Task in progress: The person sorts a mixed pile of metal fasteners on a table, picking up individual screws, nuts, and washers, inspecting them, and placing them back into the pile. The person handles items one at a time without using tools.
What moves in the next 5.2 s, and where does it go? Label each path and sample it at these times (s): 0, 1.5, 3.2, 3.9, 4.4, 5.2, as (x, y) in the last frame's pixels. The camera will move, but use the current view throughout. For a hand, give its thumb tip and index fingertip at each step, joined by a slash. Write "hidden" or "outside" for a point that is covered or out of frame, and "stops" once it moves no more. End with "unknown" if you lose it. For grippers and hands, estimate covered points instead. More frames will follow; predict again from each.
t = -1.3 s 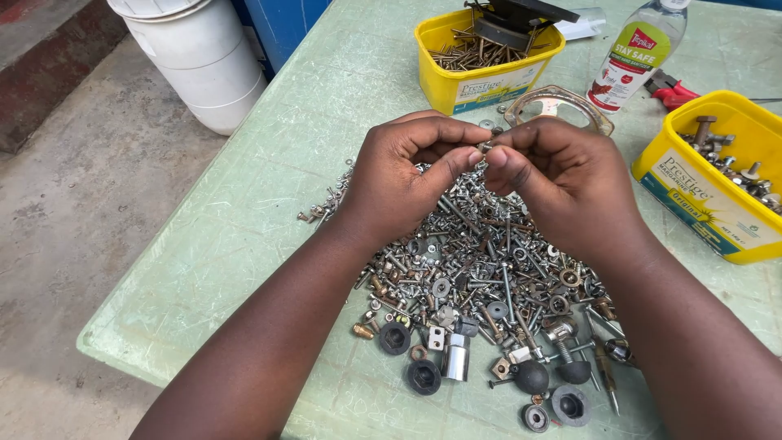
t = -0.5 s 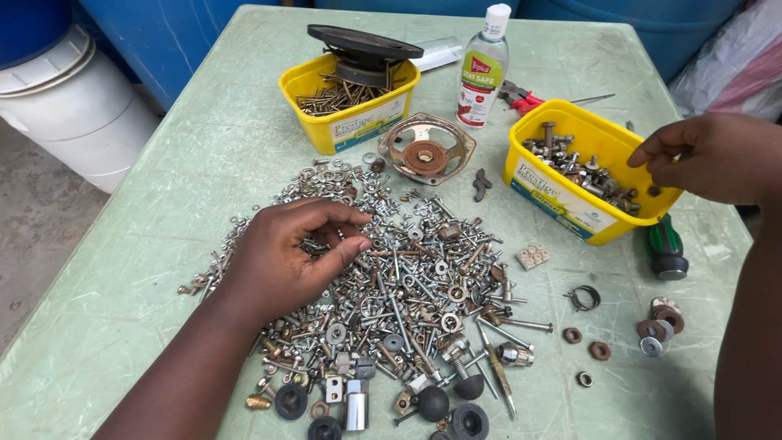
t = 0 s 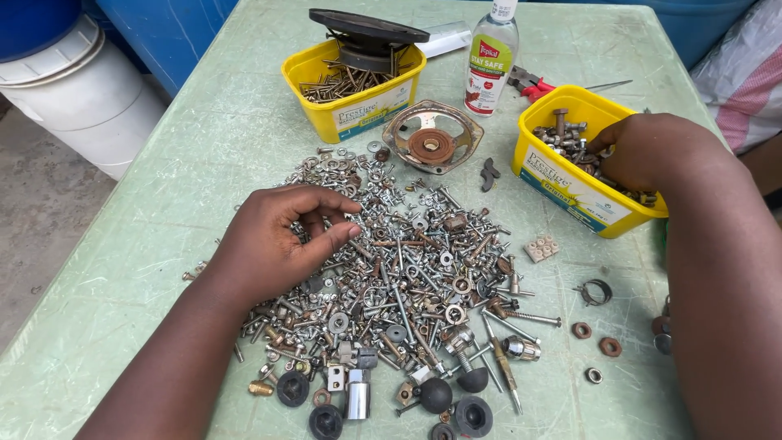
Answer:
short dark bolt: hidden hidden hidden hidden (296, 153) (314, 141)
left hand: (357, 234)/(360, 213) (376, 220)/(384, 193) (304, 162)/(309, 176) (294, 156)/(293, 168) (288, 159)/(295, 146) (310, 148)/(316, 129)
right hand: (614, 162)/(586, 149) (487, 168)/(493, 150) unknown

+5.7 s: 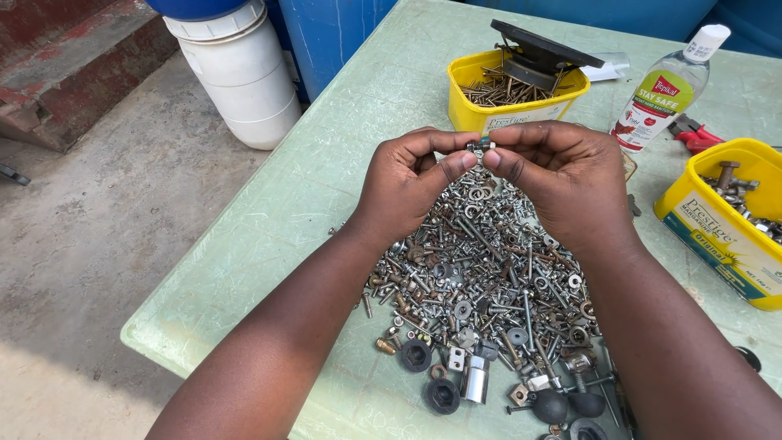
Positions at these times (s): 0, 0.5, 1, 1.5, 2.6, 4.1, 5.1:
short dark bolt: (477, 145) (481, 151) (480, 153) (485, 163) (478, 157) hidden hidden
small silver hex nut: (486, 143) (494, 148) (493, 152) (495, 161) (489, 158) hidden hidden
left hand: (478, 158)/(478, 135) (479, 162)/(480, 140) (476, 163)/(479, 144) (477, 171)/(485, 151) (471, 166)/(480, 147) (441, 170)/(438, 173) (401, 205)/(419, 209)
right hand: (486, 156)/(496, 133) (513, 134)/(497, 136) (507, 141)/(497, 156) (507, 140)/(488, 179) (481, 173)/(491, 154) (706, 186)/(710, 178) (508, 236)/(495, 227)

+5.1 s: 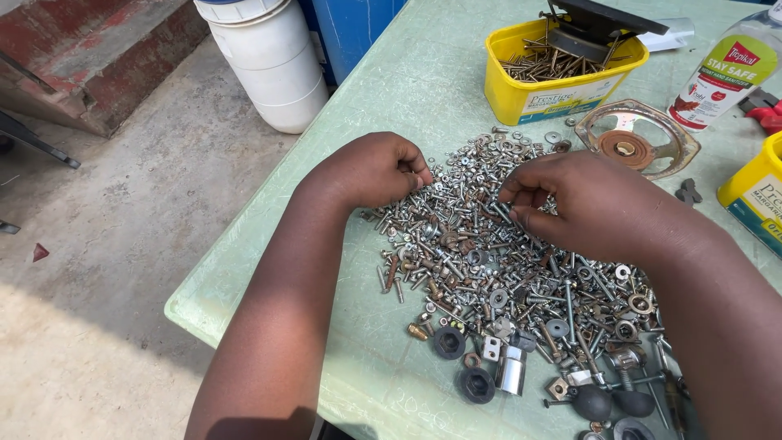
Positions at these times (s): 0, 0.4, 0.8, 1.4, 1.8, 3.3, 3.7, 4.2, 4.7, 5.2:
small steel hex nut: hidden hidden hidden hidden hidden (568, 185) (569, 189) (572, 192) (575, 191) (572, 203)
left hand: (411, 183)/(430, 186) (410, 204)/(419, 204) (438, 207)/(416, 191) (435, 176)/(435, 176) (411, 162)/(420, 141) (554, 196)/(553, 180) (552, 195)/(551, 183) (556, 198)/(554, 184) (554, 202)/(556, 186) (558, 205)/(562, 187)
right hand: (521, 214)/(508, 206) (490, 207)/(488, 201) (488, 210)/(482, 201) (497, 197)/(494, 188) (449, 177)/(450, 176) (573, 194)/(571, 174) (569, 199)/(567, 181) (578, 204)/(574, 182) (584, 199)/(575, 186) (570, 211)/(575, 196)

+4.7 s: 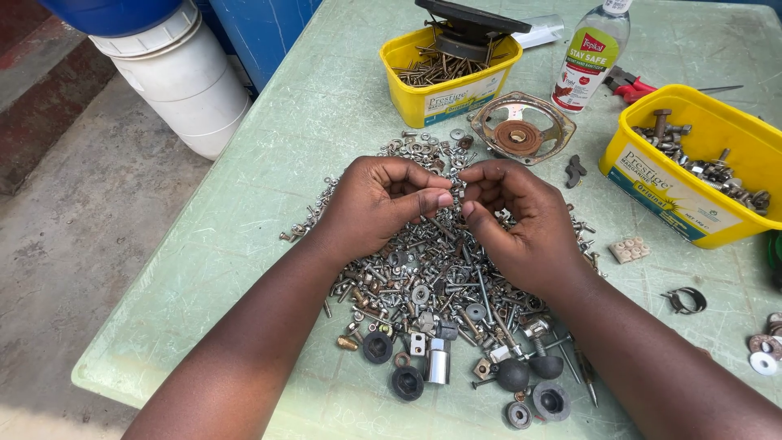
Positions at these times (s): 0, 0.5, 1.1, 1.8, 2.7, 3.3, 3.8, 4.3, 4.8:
left hand: (448, 200)/(449, 184) (451, 203)/(452, 185) (448, 203)/(448, 184) (452, 203)/(451, 190) (448, 189)/(454, 176) (451, 189)/(455, 175) (436, 194)/(442, 177) stops
right hand: (472, 194)/(463, 182) (459, 207)/(461, 192) (457, 204)/(457, 190) (461, 196)/(453, 186) (468, 187)/(460, 189) (469, 190)/(464, 172) (457, 198)/(456, 178) (448, 201)/(452, 188) (461, 186)/(452, 205)

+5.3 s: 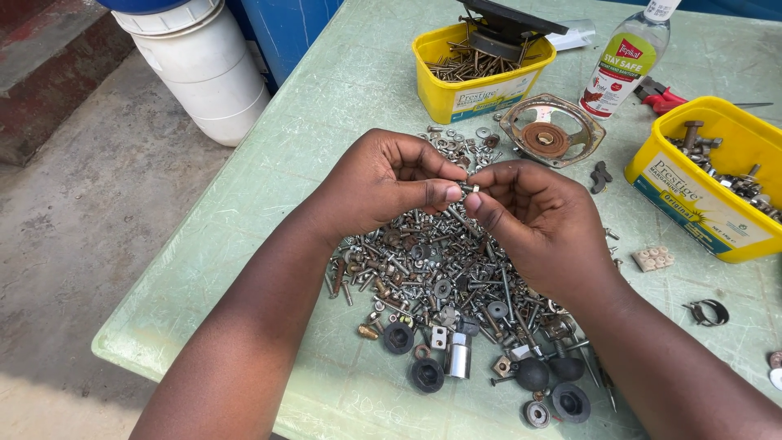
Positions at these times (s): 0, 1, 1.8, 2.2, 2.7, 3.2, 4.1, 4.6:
short steel screw: (466, 187) (378, 144) (356, 120) (367, 128) (368, 132) (379, 137) (462, 168) (469, 165)
left hand: (457, 196)/(465, 179) (370, 141)/(382, 135) (346, 124)/(356, 112) (354, 131)/(364, 119) (356, 137)/(363, 126) (368, 144)/(375, 129) (456, 172)/(461, 157) (458, 173)/(461, 155)
right hand: (471, 202)/(470, 185) (446, 238)/(448, 222) (389, 150)/(384, 146) (477, 141)/(463, 140) (465, 143)/(460, 136) (437, 157)/(434, 148) (477, 171)/(478, 152) (462, 181)/(466, 153)

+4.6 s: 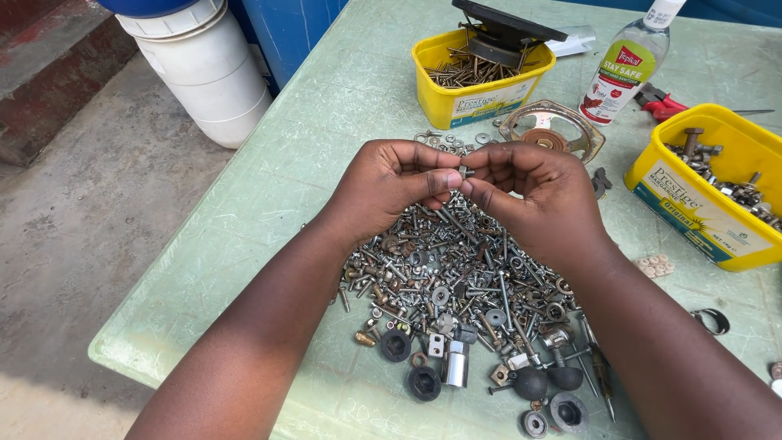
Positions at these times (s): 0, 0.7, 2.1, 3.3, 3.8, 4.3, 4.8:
short steel screw: (467, 172) (415, 133) (444, 148) (431, 141) (400, 135) (395, 131) (386, 123)
left hand: (456, 180)/(459, 162) (407, 136)/(408, 125) (441, 160)/(438, 143) (423, 150)/(427, 139) (393, 131)/(401, 123) (387, 126)/(393, 115) (376, 123)/(383, 109)
right hand: (460, 188)/(464, 160) (510, 195)/(505, 161) (455, 152)/(460, 142) (510, 235)/(502, 237) (524, 225)/(520, 228) (481, 229)/(477, 228) (480, 228)/(479, 224)

